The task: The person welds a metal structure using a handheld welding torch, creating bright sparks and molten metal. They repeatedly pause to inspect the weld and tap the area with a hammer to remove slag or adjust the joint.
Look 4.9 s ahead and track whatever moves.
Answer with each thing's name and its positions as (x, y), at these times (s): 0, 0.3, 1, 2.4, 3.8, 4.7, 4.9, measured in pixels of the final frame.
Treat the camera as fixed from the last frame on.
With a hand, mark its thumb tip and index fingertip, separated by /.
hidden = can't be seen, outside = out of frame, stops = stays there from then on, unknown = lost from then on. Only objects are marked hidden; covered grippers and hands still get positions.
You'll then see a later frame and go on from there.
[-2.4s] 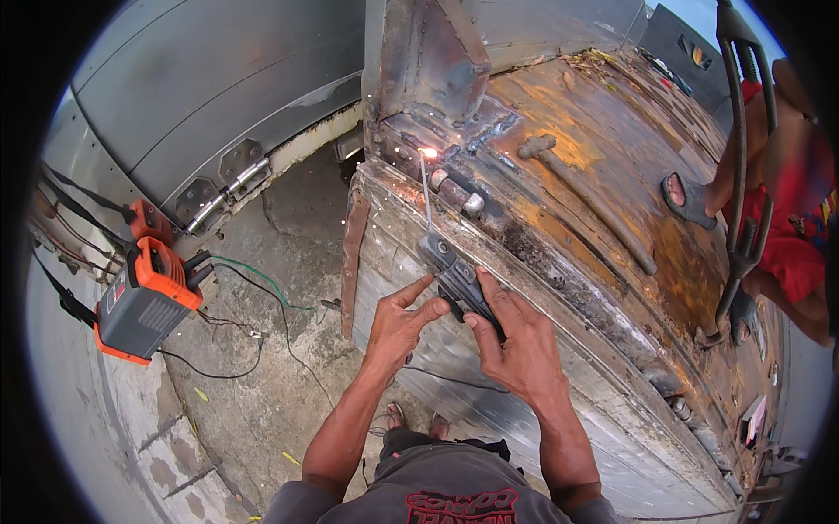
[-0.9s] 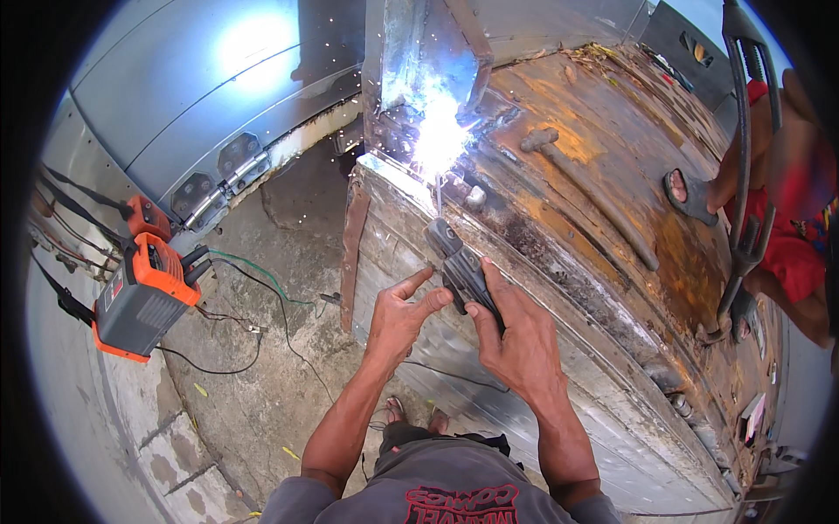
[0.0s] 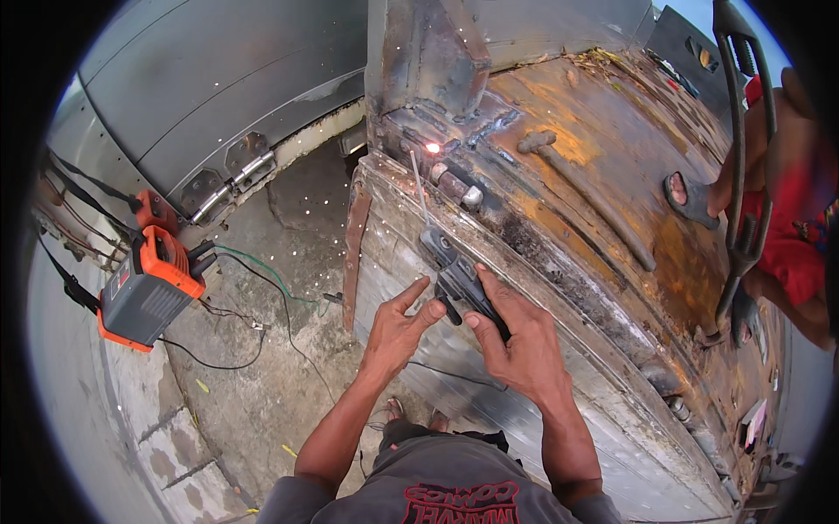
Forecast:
black welding electrode holder with rod: (456, 275) (422, 325) (359, 360) (338, 377) (358, 391) (430, 301) (448, 278)
hammer with long handle: (590, 195) (590, 195) (579, 176) (444, 75) (463, 128) (591, 200) (591, 200)
left hand: (442, 301)/(428, 289) (445, 360)/(452, 349) (395, 373)/(394, 349) (376, 385)/(366, 366) (407, 403)/(382, 376) (442, 345)/(420, 315) (452, 329)/(422, 294)
right hand: (469, 318)/(480, 264) (455, 352)/(457, 309) (597, 200)/(607, 191) (453, 127)/(462, 79) (478, 158)/(474, 118) (468, 361)/(457, 300) (461, 344)/(462, 274)

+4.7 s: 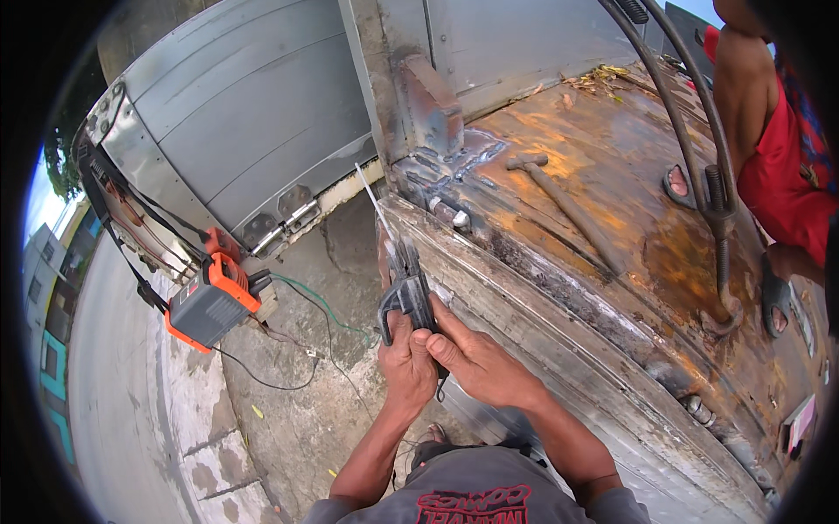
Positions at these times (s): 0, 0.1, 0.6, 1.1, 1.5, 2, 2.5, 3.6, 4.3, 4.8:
black welding electrode holder with rod: (412, 295) (426, 277) (440, 243) (419, 246) stops
left hand: (421, 329)/(416, 314) (429, 317)/(415, 296) (413, 290)/(427, 281) (412, 274)/(428, 274) stops
right hand: (431, 335)/(434, 295) (428, 323)/(441, 276) (453, 284)/(462, 242) (431, 276)/(438, 246) (428, 271)/(436, 239) stops

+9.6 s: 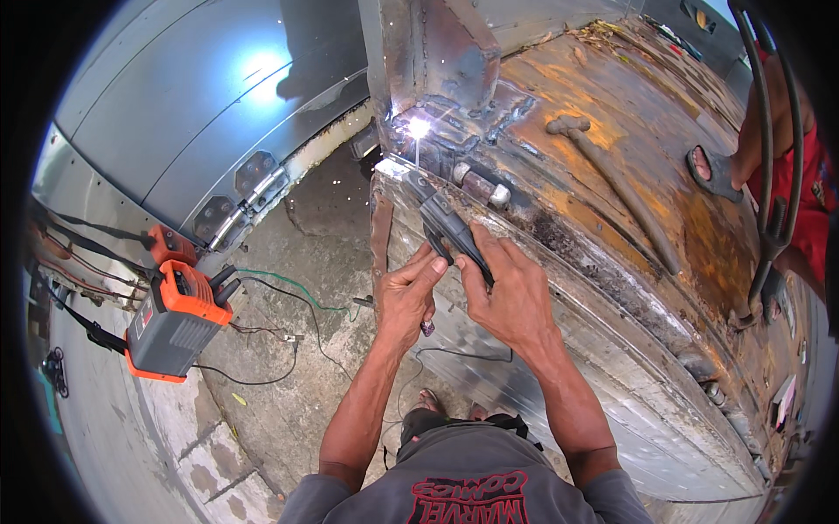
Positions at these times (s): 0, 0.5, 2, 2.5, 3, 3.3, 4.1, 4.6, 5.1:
black welding electrode holder with rod: (444, 220) (444, 220) (445, 216) (384, 283) (354, 332) (364, 358) (368, 365) (384, 385) (345, 402)
hammer with long handle: (621, 186) (621, 186) (621, 186) (621, 186) (601, 171) (581, 154) (431, 148) (421, 204) (526, 184)
small purple lighter: (427, 326) (427, 326) (425, 324) (455, 373) (434, 397) (436, 415) hidden hidden hidden
left hand: (439, 261)/(445, 254) (440, 262)/(446, 254) (439, 262)/(444, 254) (424, 317)/(448, 284) (393, 337)/(407, 321) (412, 362)/(412, 344) (420, 368)/(412, 345) (433, 387)/(415, 366) (402, 403)/(377, 382)
right hand: (467, 264)/(478, 225) (465, 265)/(476, 225) (466, 258)/(477, 222) (439, 319)/(430, 286) (611, 199)/(622, 180) (582, 176)/(583, 141) (441, 185)/(444, 134) (433, 263)/(434, 195) (504, 256)/(519, 192)

